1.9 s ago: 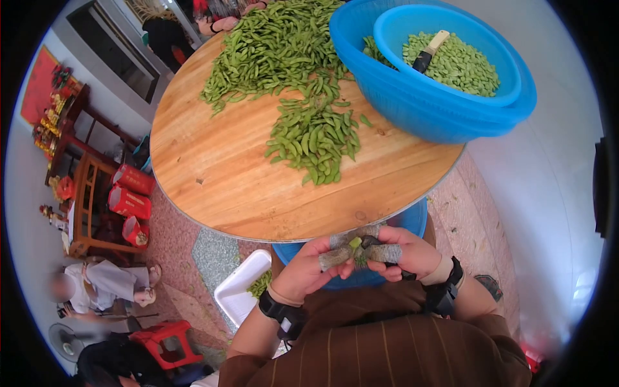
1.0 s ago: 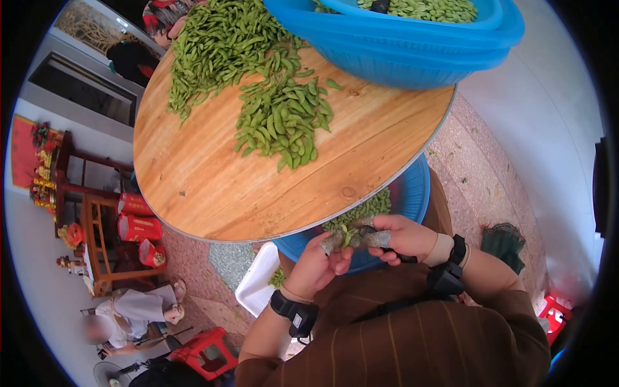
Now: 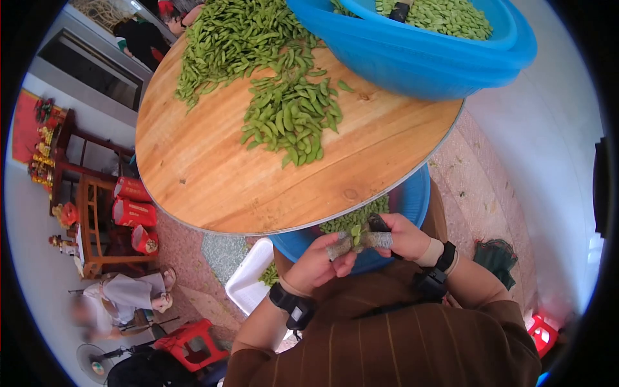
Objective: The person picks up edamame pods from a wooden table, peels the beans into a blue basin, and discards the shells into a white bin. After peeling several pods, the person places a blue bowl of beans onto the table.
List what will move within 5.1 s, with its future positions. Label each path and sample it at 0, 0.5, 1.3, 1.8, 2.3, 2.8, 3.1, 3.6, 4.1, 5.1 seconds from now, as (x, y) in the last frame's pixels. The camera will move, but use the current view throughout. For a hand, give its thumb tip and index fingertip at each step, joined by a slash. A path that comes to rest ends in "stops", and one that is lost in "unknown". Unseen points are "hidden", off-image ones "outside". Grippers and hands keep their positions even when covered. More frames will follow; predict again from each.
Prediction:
small black knife: (378, 223) (377, 225) (367, 244) (297, 123) (337, 186) (346, 208) (360, 216) (370, 226) (371, 229) (370, 233)
green edamame pod: (355, 234) (345, 239) (326, 250) hidden hidden hidden hidden hidden hidden hidden
green edamame pod: hidden hidden hidden hidden (307, 201) (318, 208) (335, 210) (351, 227) (356, 234) (356, 247)
left hand: (348, 244)/(356, 243) (348, 243)/(350, 249) (321, 261)/(323, 258) (265, 275)/(256, 271) (292, 234)/(293, 211) (314, 222)/(320, 211) (330, 230)/(335, 211) (346, 239)/(352, 230) (347, 236)/(349, 238) (345, 255)/(350, 256)
right hand: (367, 240)/(364, 241) (362, 242)/(366, 241) (370, 249)/(370, 238) (302, 127)/(304, 118) (328, 191)/(324, 197) (352, 228)/(334, 211) (362, 231)/(339, 207) (373, 236)/(362, 239) (372, 243)/(362, 242) (374, 248)/(376, 235)

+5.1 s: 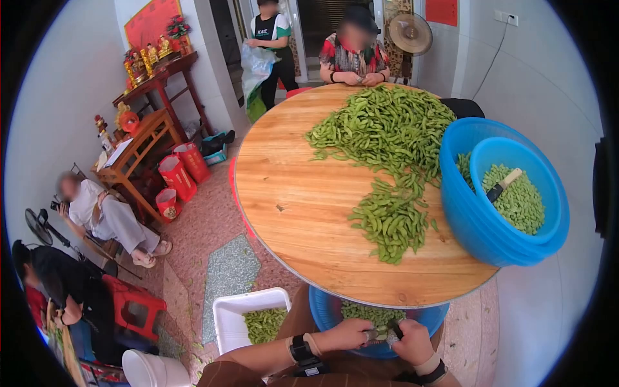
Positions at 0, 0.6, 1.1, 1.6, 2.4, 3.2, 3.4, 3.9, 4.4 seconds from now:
small black knife: (396, 329) (406, 323) (411, 300) (412, 259) (412, 303) (392, 322) (389, 321) (388, 324) (386, 327)
green edamame pod: (380, 334) (394, 333) hidden hidden hidden hidden hidden hidden hidden
green edamame pod: hidden hidden hidden (406, 248) (397, 295) (379, 320) (377, 317) (376, 325) (373, 325)
left hand: (369, 335)/(371, 339) (387, 339)/(386, 345) (280, 327)/(269, 322) (359, 322)/(363, 310) (381, 313)/(396, 306) (367, 328)/(369, 321) (364, 327)/(365, 320) (368, 333)/(376, 337) (361, 329)/(371, 324)
right hand: (391, 340)/(398, 332) (395, 330)/(399, 328) (398, 306)/(405, 298) (405, 263)/(412, 257) (407, 314)/(404, 292) (387, 326)/(380, 322) (385, 326)/(377, 322) (383, 329)/(387, 320) (385, 333)/(387, 326)

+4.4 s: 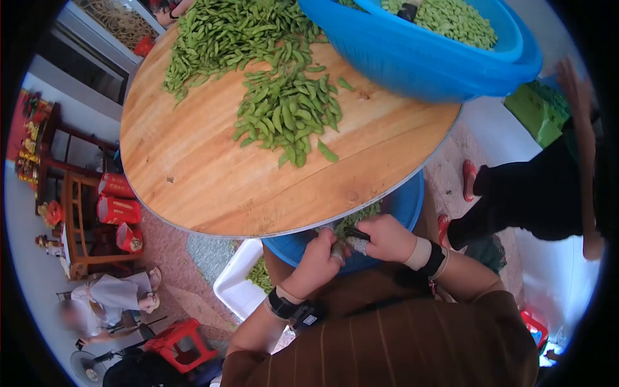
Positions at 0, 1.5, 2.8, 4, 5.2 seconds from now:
small black knife: (358, 234) (336, 144) (386, 220) (364, 240) (375, 231)
green edamame pod: (328, 152) (320, 147) (361, 216) (346, 239) (353, 252)
left hand: (332, 250)/(339, 238) (307, 219)/(309, 201) (354, 233)/(361, 219) (343, 249)/(340, 248) (344, 249)/(354, 247)
right hand: (361, 242)/(359, 233) (334, 158)/(341, 143) (388, 238)/(367, 217) (363, 250)/(349, 244) (365, 248)/(364, 246)

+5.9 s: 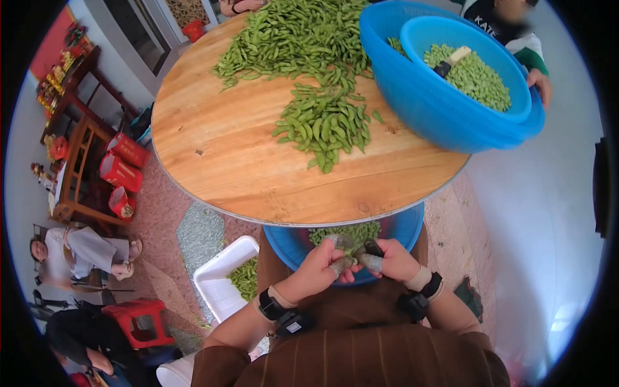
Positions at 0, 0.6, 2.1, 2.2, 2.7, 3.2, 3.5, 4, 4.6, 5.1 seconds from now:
small black knife: (373, 249) (370, 249) (396, 227) (392, 227) (373, 246) (366, 246) (365, 245) (373, 248) (361, 252) (359, 242)
green edamame pod: (352, 256) (320, 257) hidden hidden hidden hidden hidden hidden hidden hidden
green edamame pod: hidden hidden (372, 236) (370, 238) (353, 242) (350, 247) (349, 245) (351, 253) (346, 260) (345, 252)
left hand: (341, 265)/(351, 248) (312, 272)/(323, 255) (358, 249)/(367, 238) (360, 252)/(370, 242) (345, 255)/(350, 246) (351, 261)/(353, 258) (343, 254)/(340, 248) (346, 262)/(349, 270) (344, 267)/(349, 271) (337, 260)/(341, 264)
right hand: (362, 261)/(358, 260) (360, 263)/(365, 257) (386, 237)/(385, 223) (380, 240)/(381, 227) (369, 257)/(359, 243) (361, 250)/(350, 247) (364, 252)/(356, 255) (365, 254)/(360, 255) (363, 264)/(363, 251) (361, 252)/(357, 240)

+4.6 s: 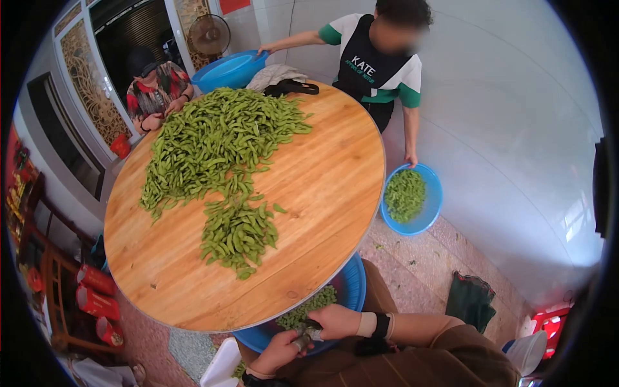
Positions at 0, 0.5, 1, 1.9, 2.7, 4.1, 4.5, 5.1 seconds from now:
small black knife: (313, 324) (310, 316) (316, 318) (300, 326) (304, 303) (313, 302) (310, 312) (311, 315)
green edamame pod: (305, 335) (301, 329) (306, 331) (222, 356) hidden hidden hidden hidden
green edamame pod: hidden hidden hidden hidden (248, 272) (294, 303) (295, 318) (299, 321)
left hand: (306, 341)/(312, 342) (298, 337)/(303, 339) (304, 341)/(316, 336) (233, 368)/(231, 361) (249, 290)/(250, 277) (286, 317)/(289, 306) (287, 321)/(300, 318) (297, 335)/(296, 328)
right hand: (320, 333)/(316, 323) (315, 324)/(308, 315) (318, 329)/(317, 321) (308, 332)/(297, 324) (303, 316)/(297, 304) (314, 315)/(300, 300) (313, 322)/(296, 317) (313, 326)/(304, 324)

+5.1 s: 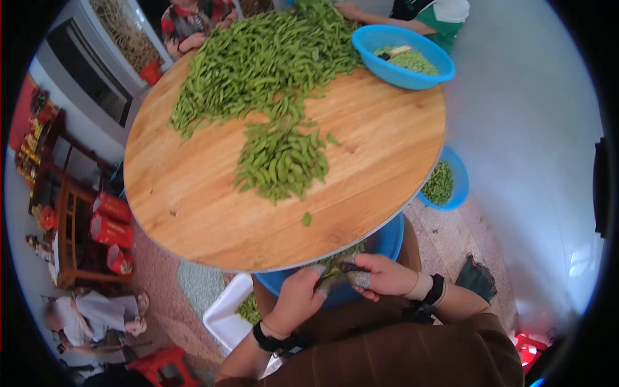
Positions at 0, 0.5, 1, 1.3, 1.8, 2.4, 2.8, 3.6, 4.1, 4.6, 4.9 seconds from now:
small black knife: (351, 267) (347, 270) (354, 266) (352, 265) (347, 263) (297, 220) (316, 281) (343, 266) (343, 273) stops
short green edamame pod: (307, 220) (307, 220) (307, 220) (307, 220) (307, 220) (303, 218) (309, 233) (323, 265) (327, 273) (330, 276) (336, 271)
left hand: (328, 286)/(328, 278) (320, 283)/(320, 279) (323, 279)/(330, 281) (328, 286)/(337, 282) (320, 276)/(330, 265) (236, 309)/(228, 289) (296, 300)/(306, 292) (314, 274)/(321, 272) (325, 281)/(332, 286) (321, 281)/(330, 285) (330, 274)/(335, 280)
right hand: (351, 279)/(341, 276) (347, 279)/(343, 282) (342, 274)/(337, 263) (349, 277)/(350, 267) (354, 269)/(350, 259) (305, 230)/(311, 221) (326, 288)/(320, 276) (346, 281)/(332, 274) (342, 279)/(326, 265) (344, 287)/(329, 280) (344, 285)/(334, 283)

